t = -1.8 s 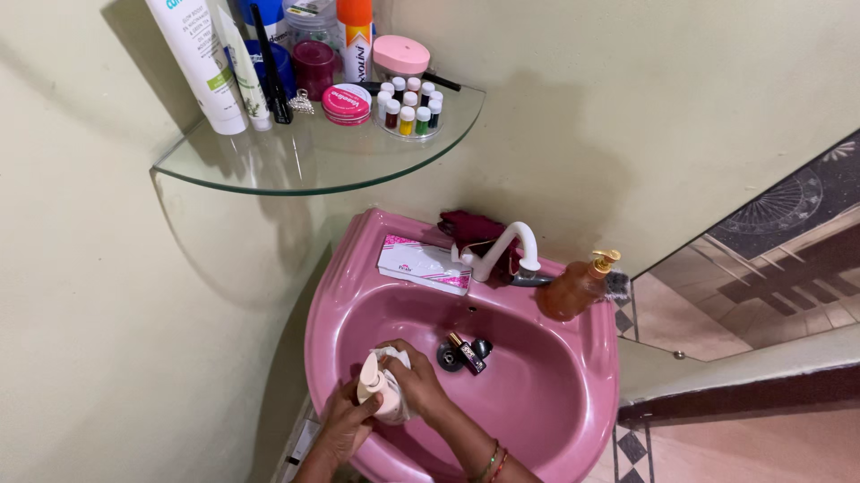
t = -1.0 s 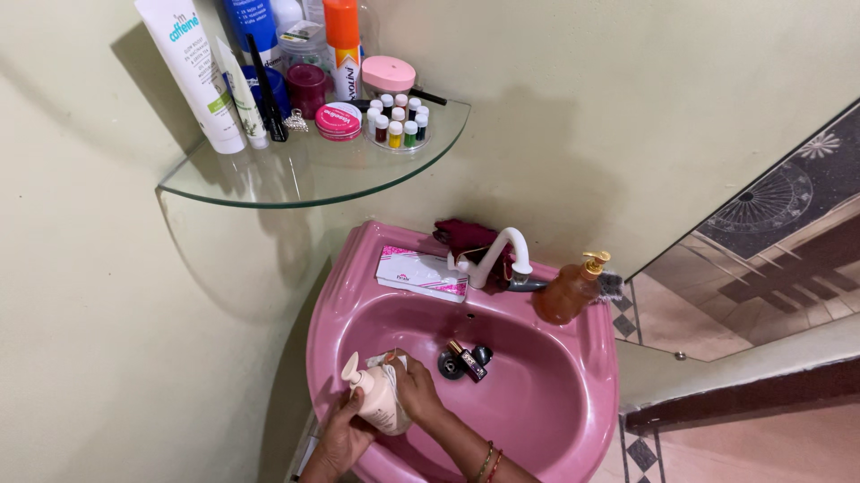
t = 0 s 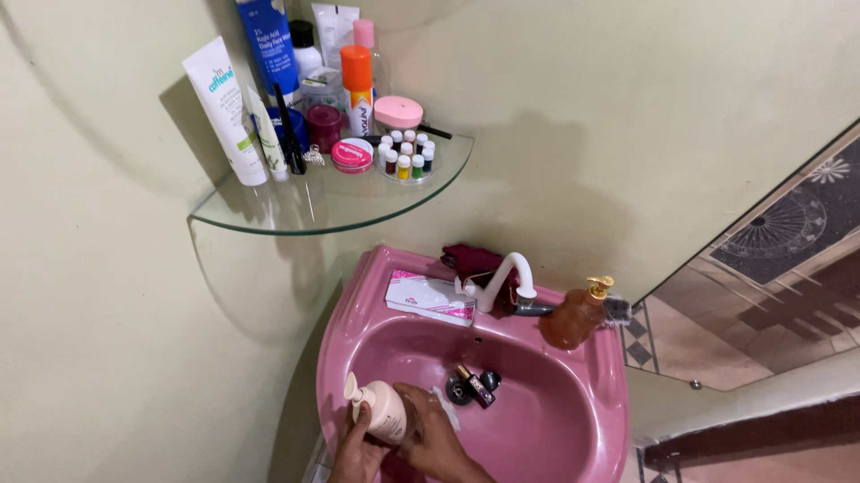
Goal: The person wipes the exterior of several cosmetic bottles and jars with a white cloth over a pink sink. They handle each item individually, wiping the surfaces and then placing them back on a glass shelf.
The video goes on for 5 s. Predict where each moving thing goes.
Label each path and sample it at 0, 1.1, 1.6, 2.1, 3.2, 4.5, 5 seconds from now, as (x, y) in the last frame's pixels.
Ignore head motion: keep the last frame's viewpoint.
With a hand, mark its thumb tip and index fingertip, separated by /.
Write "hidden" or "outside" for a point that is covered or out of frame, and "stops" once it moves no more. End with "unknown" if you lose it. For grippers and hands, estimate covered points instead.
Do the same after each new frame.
pale pink pump bottle: (380, 411) (396, 336) (382, 284) hidden outside outside outside
right hand: (402, 439)/(399, 391) (377, 335)/(398, 282) (376, 297)/(409, 170) outside outside outside outside

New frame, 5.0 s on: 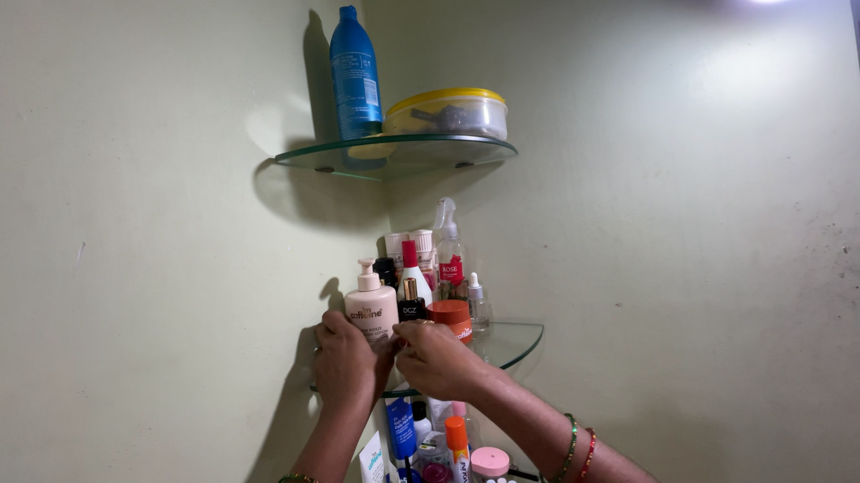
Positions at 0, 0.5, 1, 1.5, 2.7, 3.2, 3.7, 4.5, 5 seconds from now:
left hand: (401, 336)/(340, 323) (408, 427)/(358, 399) outside outside outside outside outside outside outside
right hand: (404, 354)/(398, 348) (494, 402)/(459, 355) outside/(543, 479) outside outside outside outside outside outside

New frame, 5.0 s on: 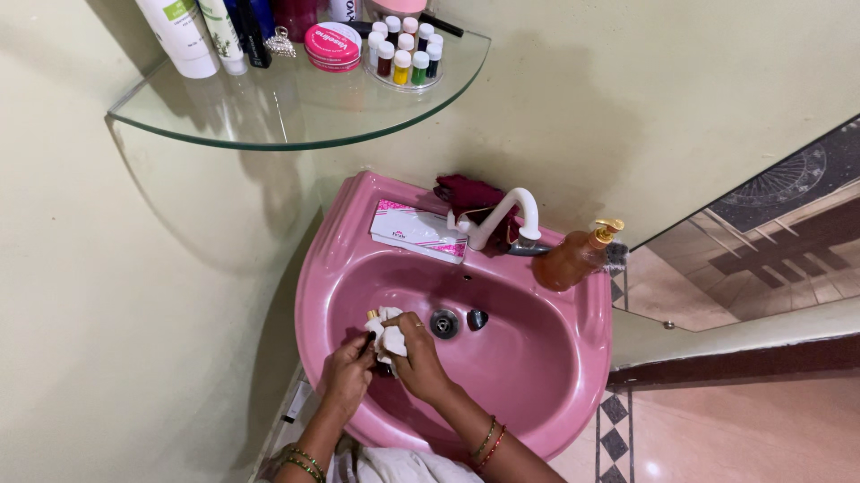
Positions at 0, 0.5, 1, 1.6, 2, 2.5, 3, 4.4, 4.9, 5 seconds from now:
white cloth: (388, 335) (392, 346) (417, 325) (391, 372) (391, 362) (389, 356) (389, 351) (381, 388) (369, 393) (375, 379)
left hand: (372, 347)/(379, 332) (375, 343)/(383, 347) (366, 345)/(379, 335) (370, 348)/(379, 333) (373, 345)/(382, 332) (371, 347)/(379, 334) (370, 349)/(378, 336) (357, 347)/(373, 341) stops
right hand: (398, 348)/(385, 324) (400, 356)/(391, 334) (423, 330)/(420, 290) (396, 378)/(379, 351) (381, 381)/(386, 351) (401, 364)/(379, 335) (397, 352)/(377, 328) (389, 391)/(367, 369) (371, 397)/(358, 373) (377, 376)/(363, 352)

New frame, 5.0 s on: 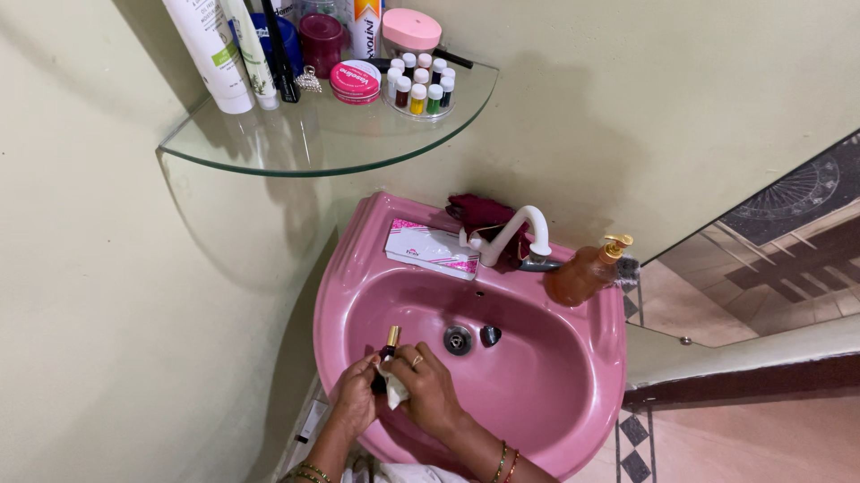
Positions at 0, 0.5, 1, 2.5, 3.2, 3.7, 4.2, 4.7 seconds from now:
white cloth: (395, 389) (390, 397) (388, 406) (418, 359) (400, 368) (401, 376) (394, 388) (393, 392)
right hand: (397, 387)/(384, 363) (391, 396)/(381, 376) (398, 410)/(379, 385) (416, 356)/(411, 338) (404, 377)/(395, 346) (405, 385)/(398, 351) (398, 392)/(389, 363) (397, 396)/(387, 369)

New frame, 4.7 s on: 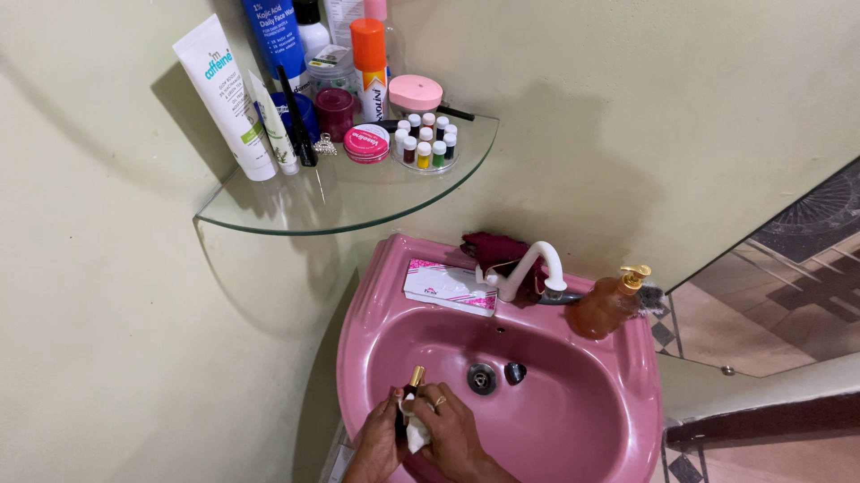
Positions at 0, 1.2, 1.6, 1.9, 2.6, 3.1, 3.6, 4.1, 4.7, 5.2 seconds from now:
white cloth: (415, 429) (411, 430) (417, 429) (430, 415) (454, 418) (445, 426) (406, 457) (412, 462) (418, 438) (418, 436)
small dark perfume bottle with gold top: (406, 404) (412, 406) (415, 404) (414, 413) (434, 427) (406, 411) (413, 401) (411, 398) (411, 404) (414, 396)
left hand: (395, 390)/(418, 387) (398, 392)/(422, 390) (406, 393)/(425, 387) (404, 394)/(425, 391) (434, 428)/(437, 421) (396, 398)/(410, 389) (401, 392)/(416, 387) (399, 391)/(412, 384) (401, 391)/(412, 383) (405, 387)/(416, 379)
right hand: (420, 433)/(407, 406) (413, 434)/(414, 424) (415, 427)/(416, 418) (427, 412)/(426, 395) (439, 409)/(439, 409) (445, 398)/(438, 400) (402, 444)/(393, 429) (408, 453)/(399, 432) (415, 437)/(408, 415) (410, 436)/(403, 410)

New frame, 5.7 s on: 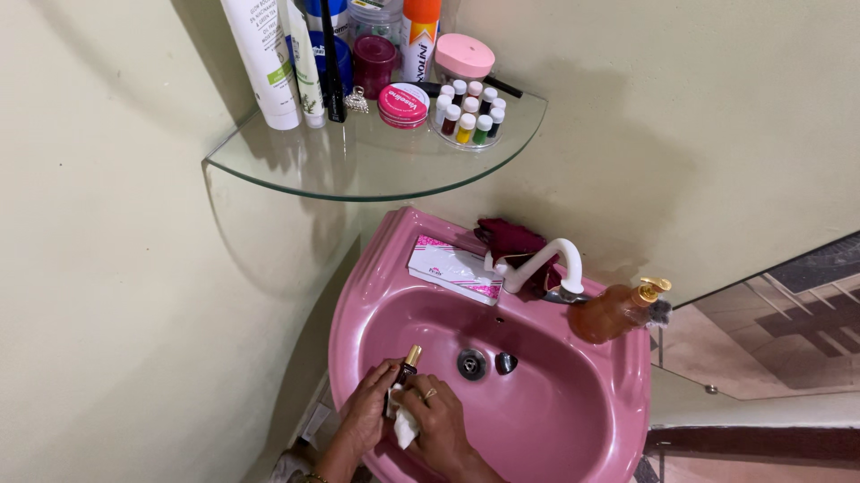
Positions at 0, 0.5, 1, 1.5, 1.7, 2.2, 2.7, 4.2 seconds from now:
white cloth: (404, 424) (435, 386) (396, 436) (401, 435) (412, 408) (429, 395) (412, 411) (438, 395)
right hand: (399, 423)/(396, 397) (426, 373)/(427, 365) (390, 427)/(387, 405) (392, 430)/(392, 407) (407, 403)/(408, 379) (420, 384)/(422, 369) (404, 403)/(404, 380) (427, 373)/(425, 364)

